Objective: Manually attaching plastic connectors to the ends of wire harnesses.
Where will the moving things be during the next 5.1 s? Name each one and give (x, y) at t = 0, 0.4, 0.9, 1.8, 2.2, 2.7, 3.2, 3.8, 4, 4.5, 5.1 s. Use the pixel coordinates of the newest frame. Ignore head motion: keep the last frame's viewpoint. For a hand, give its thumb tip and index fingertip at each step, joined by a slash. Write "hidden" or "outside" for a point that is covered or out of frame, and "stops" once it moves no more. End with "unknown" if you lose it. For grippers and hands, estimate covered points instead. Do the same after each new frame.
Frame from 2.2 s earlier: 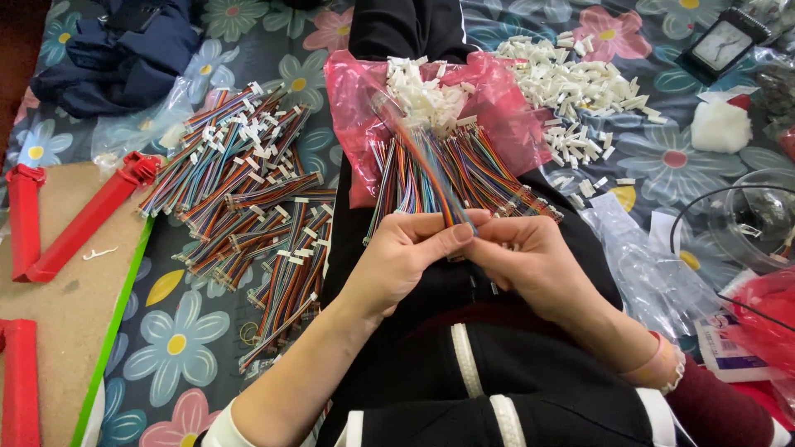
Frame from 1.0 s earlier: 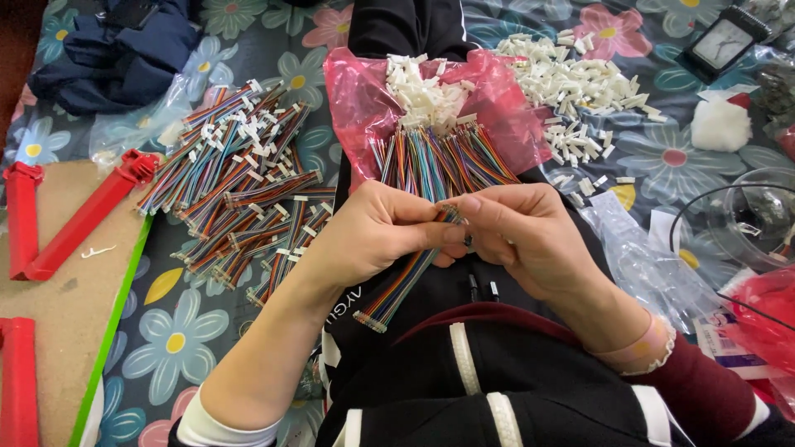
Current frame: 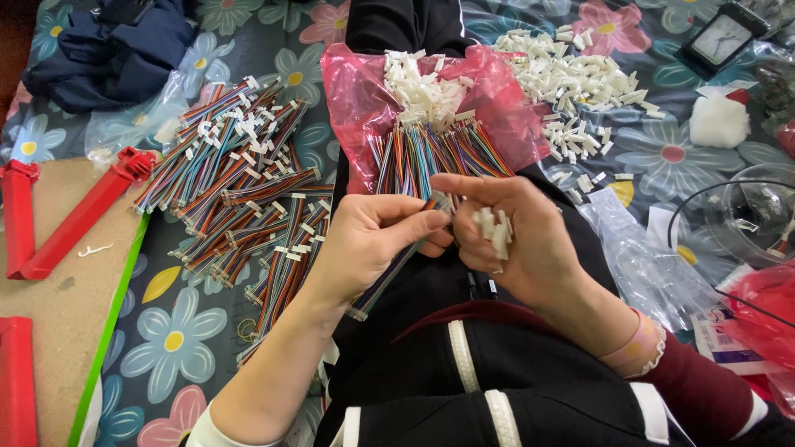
multicolored ribbon wire harness: (396, 263) (401, 273) (396, 267) (377, 271) (377, 271) (377, 267) (387, 261) (383, 265) (374, 267) (378, 269) (370, 277)
small white plastic connector: hidden (453, 223) (446, 225) (447, 244) (447, 242) (448, 245) (441, 244) stops
handful of white plastic connectors: (493, 231) (496, 244) (504, 265) (510, 268) (511, 268) (493, 235) (488, 239) stops
left hand: (445, 217)/(446, 222) (451, 258)/(457, 263) (442, 241)/(451, 246) (431, 262)/(436, 269) (432, 263)/(434, 270) (433, 259)/(433, 264) (431, 260)/(431, 268) (419, 250)/(421, 265) (419, 253)/(428, 265) (410, 256)/(415, 272) (418, 257)/(429, 278)
right hand: (484, 181)/(432, 177) (463, 218)/(440, 208) (446, 232)/(436, 222) (456, 250)/(450, 243) (457, 246)/(448, 241) (455, 249)/(452, 245) (442, 251)/(443, 244) stops

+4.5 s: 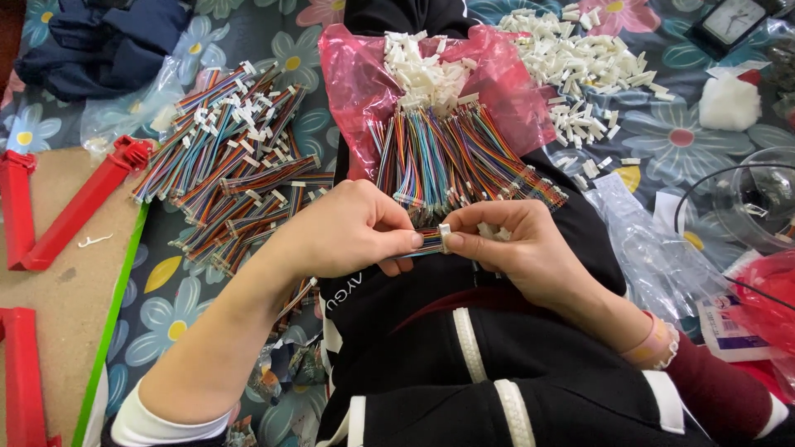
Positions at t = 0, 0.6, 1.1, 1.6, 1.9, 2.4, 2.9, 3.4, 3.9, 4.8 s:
multicolored ribbon wire harness: (380, 257) (374, 265) (375, 260) (425, 241) (439, 225) (405, 225) (398, 224) (399, 224) (395, 227) (393, 231)
small white plastic connector: (445, 237) (445, 237) (449, 234) (448, 222) (454, 214) (450, 215) (452, 217) (453, 220) (453, 223) (445, 220)
handful of white plastic connectors: (494, 232) (491, 230) (493, 228) hidden hidden hidden (505, 248) (503, 243) (503, 228) (490, 224)
left hand: (414, 244)/(419, 261) (422, 245)/(433, 266) (415, 230)/(427, 238) (437, 222)/(447, 219) (441, 205)/(457, 197) (427, 223)/(415, 232) (432, 221)/(411, 230) (434, 223)/(414, 229) (434, 226)/(423, 212) (420, 234)/(424, 242)
right hand: (447, 243)/(448, 235) (449, 240)/(448, 237) (449, 237)/(447, 234) (449, 228)/(445, 226) (460, 214)/(457, 219) (452, 214)/(450, 216) (455, 218)/(452, 218) (455, 219)/(453, 220) (457, 221)/(450, 221) (448, 219)/(449, 217)

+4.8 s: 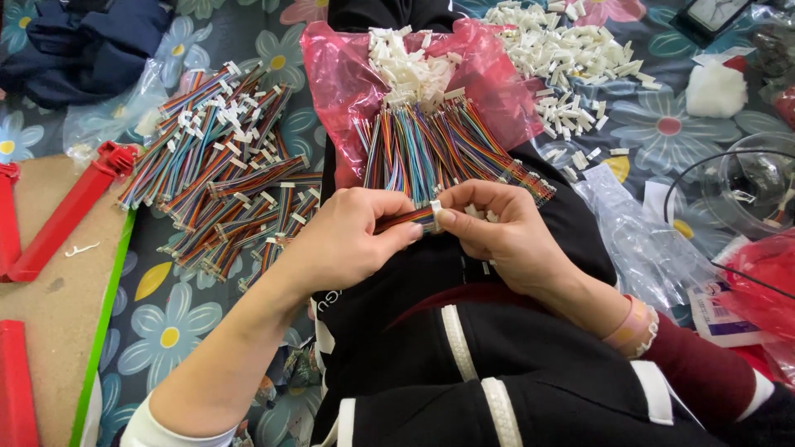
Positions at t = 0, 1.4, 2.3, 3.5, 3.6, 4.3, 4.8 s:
multicolored ribbon wire harness: (381, 228) (276, 317) stops
multicolored ribbon wire harness: hidden hidden (466, 198) (412, 148) (398, 160) (399, 244) (397, 266)
small white plastic connector: (436, 215) hidden (301, 284) (301, 284) hidden hidden hidden
handful of white plastic connectors: (482, 217) hidden (524, 218) (494, 233) (492, 234) hidden hidden
left hand: (411, 230)/(415, 238) (369, 221)/(382, 214) (489, 219)/(494, 183) (446, 172)/(458, 165) (398, 131)/(420, 124) (445, 190)/(446, 212) (449, 218)/(448, 233)
right hand: (439, 214)/(440, 212) (501, 164)/(512, 164) (495, 161)/(490, 176) (445, 237)/(444, 246) (444, 245)/(442, 253) (470, 156)/(435, 172) (446, 174)/(423, 190)

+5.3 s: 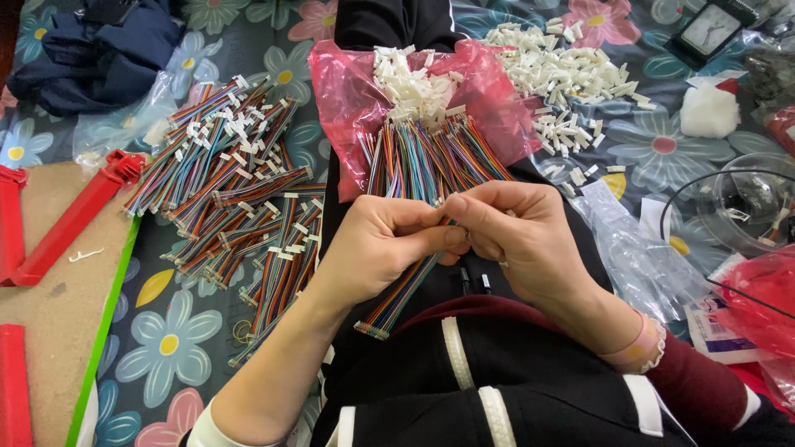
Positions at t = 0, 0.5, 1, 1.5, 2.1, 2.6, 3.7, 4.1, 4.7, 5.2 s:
multicolored ribbon wire harness: (409, 276) (391, 256) (383, 275) (380, 275) (372, 284) (370, 277) (369, 279) (369, 281) (388, 264) (387, 267)
small white plastic connector: hidden hidden (444, 217) (449, 235) (445, 243) (443, 246) (441, 251) (440, 251) (441, 243) (436, 246)
handful of white plastic connectors: hidden (491, 214) (479, 245) hidden hidden hidden (487, 237) (487, 238) (488, 238) (483, 243)
left hand: (465, 238)/(468, 238) (423, 207)/(438, 224) (436, 244)/(449, 248) (435, 254)/(445, 255) (427, 276)/(434, 281) (426, 265)/(430, 271) (428, 268)/(430, 275) (427, 272)/(427, 277) (432, 262)/(435, 270) (418, 258)/(426, 281)
right hand: (455, 201)/(447, 216) (506, 168)/(464, 165) (446, 220)/(427, 201) (445, 238)/(431, 223) (456, 253)/(443, 243) (456, 252)/(442, 244) (449, 257)/(443, 249) (446, 254)/(441, 248) (439, 246)/(440, 237) (439, 249)/(437, 244)

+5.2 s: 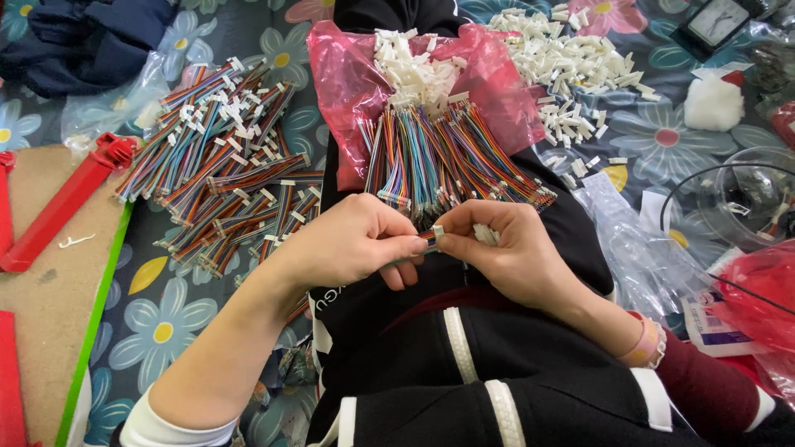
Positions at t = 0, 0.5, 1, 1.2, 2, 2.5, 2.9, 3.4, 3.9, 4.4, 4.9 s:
multicolored ribbon wire harness: (388, 257) (396, 234) (390, 229) (289, 311) (263, 323) stops
multicolored ribbon wire harness: hidden hidden hidden hidden (492, 158) (504, 153) (407, 150) (422, 141) (422, 147) (425, 146) (400, 157)
small white plastic connector: (437, 236) (447, 225) (430, 222) (320, 260) hidden hidden hidden hidden hidden hidden hidden
handful of white plastic connectors: (486, 233) (496, 226) hidden hidden hidden hidden (511, 248) hidden hidden hidden hidden
left hand: (419, 248)/(426, 271) (428, 238)/(420, 255) (414, 235)/(423, 251) (315, 265)/(314, 273) (455, 243)/(463, 245) (462, 238)/(484, 218) (447, 203)/(439, 233) (470, 213)/(483, 195) (467, 206)/(477, 196) (455, 189)/(464, 189) (399, 123)/(420, 128)
right hand: (440, 239)/(438, 234) (448, 229)/(447, 219) (450, 218)/(447, 208) (528, 163)/(525, 176) (522, 181)/(539, 206) (582, 162)/(611, 199) (483, 206)/(492, 257) (459, 236)/(461, 258) (453, 234)/(462, 261) (449, 241)/(462, 267) (431, 250)/(438, 277)

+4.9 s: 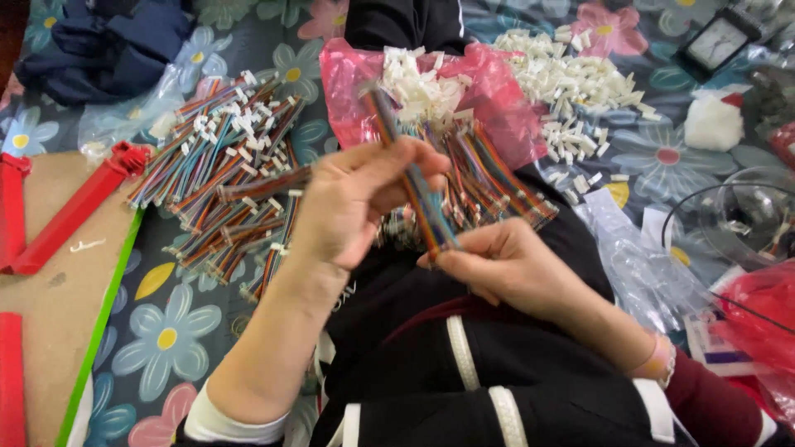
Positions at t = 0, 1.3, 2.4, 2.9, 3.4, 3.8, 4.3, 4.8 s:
multicolored ribbon wire harness: (407, 174) (415, 277) (407, 278) (403, 279) (407, 282) (410, 277) (393, 263) (389, 290)
small white plastic connector: hidden hidden hidden hidden hidden hidden (469, 208) (439, 231)
handful of white plastic connectors: hidden hidden hidden (495, 242) (494, 238) (493, 235) (492, 231) (489, 260)
left hand: (407, 143)/(427, 147) (466, 236)/(482, 230) (453, 229)/(464, 230) (450, 230)/(463, 228) (458, 235)/(463, 234) (456, 231)/(463, 228) (428, 221)/(438, 222) (438, 262)/(443, 263)
right hand: (435, 264)/(442, 291) (466, 188)/(460, 227) (477, 187)/(471, 249) (479, 183)/(465, 241) (461, 189)/(456, 240) (469, 196)/(447, 219) (490, 188)/(447, 171) (446, 242)/(426, 213)

